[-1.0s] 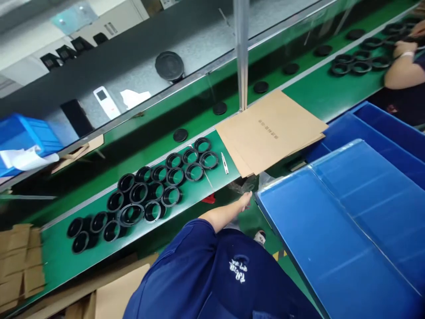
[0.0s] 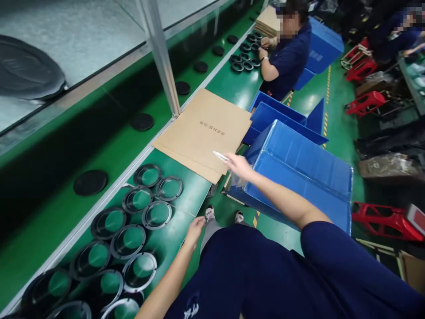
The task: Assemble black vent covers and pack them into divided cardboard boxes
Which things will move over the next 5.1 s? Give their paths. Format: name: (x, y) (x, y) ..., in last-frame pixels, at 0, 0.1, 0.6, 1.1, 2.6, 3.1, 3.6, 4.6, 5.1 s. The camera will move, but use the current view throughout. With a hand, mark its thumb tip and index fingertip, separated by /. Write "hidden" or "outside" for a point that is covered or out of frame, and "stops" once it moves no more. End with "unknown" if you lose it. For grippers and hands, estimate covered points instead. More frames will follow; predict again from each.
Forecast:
silver utility knife: (222, 158) (240, 149) (272, 151) (306, 171) hidden (357, 190) (354, 171) (349, 216) (352, 240)
left hand: (207, 218)/(206, 219) (209, 209)/(208, 209) (244, 185)/(241, 180) (249, 177)/(243, 171) (253, 176)/(242, 165) (248, 170)/(236, 161) stops
right hand: (225, 163)/(221, 158) (245, 156)/(241, 150) (278, 155)/(267, 151) (311, 174)/(297, 170) unknown

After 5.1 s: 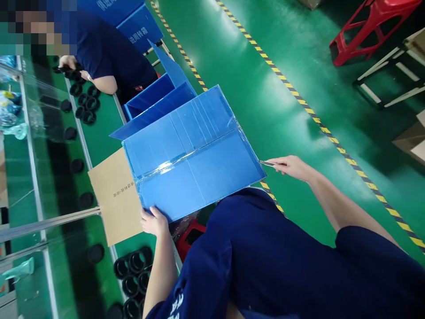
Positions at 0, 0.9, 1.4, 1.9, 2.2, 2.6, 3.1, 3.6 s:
silver utility knife: (270, 164) (138, 193) (117, 161) (122, 181) (133, 213) (142, 252) (150, 246) (140, 245)
left hand: (152, 210)/(141, 211) (135, 181)/(143, 176) (128, 153)/(131, 154) (136, 173)/(138, 175) (147, 205)/(151, 205) (157, 245)/(157, 241) (155, 235)/(150, 239) (160, 212)/(161, 209)
right hand: (274, 166)/(265, 162) (166, 196)/(155, 190) (185, 198)/(177, 192) (184, 198)/(180, 190) (185, 197)/(181, 189) (191, 198)/(191, 190) (202, 186)/(205, 175) (199, 182)/(208, 171)

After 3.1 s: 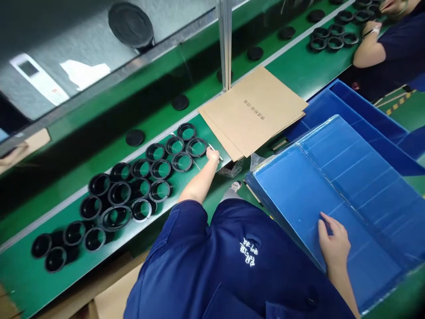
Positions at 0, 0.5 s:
silver utility knife: (215, 152) (215, 142)
blue corrugated plastic box: (339, 208) (332, 191)
left hand: (221, 152)/(214, 146) (264, 165)/(265, 165)
right hand: (322, 223)/(322, 216) (324, 218)/(330, 220)

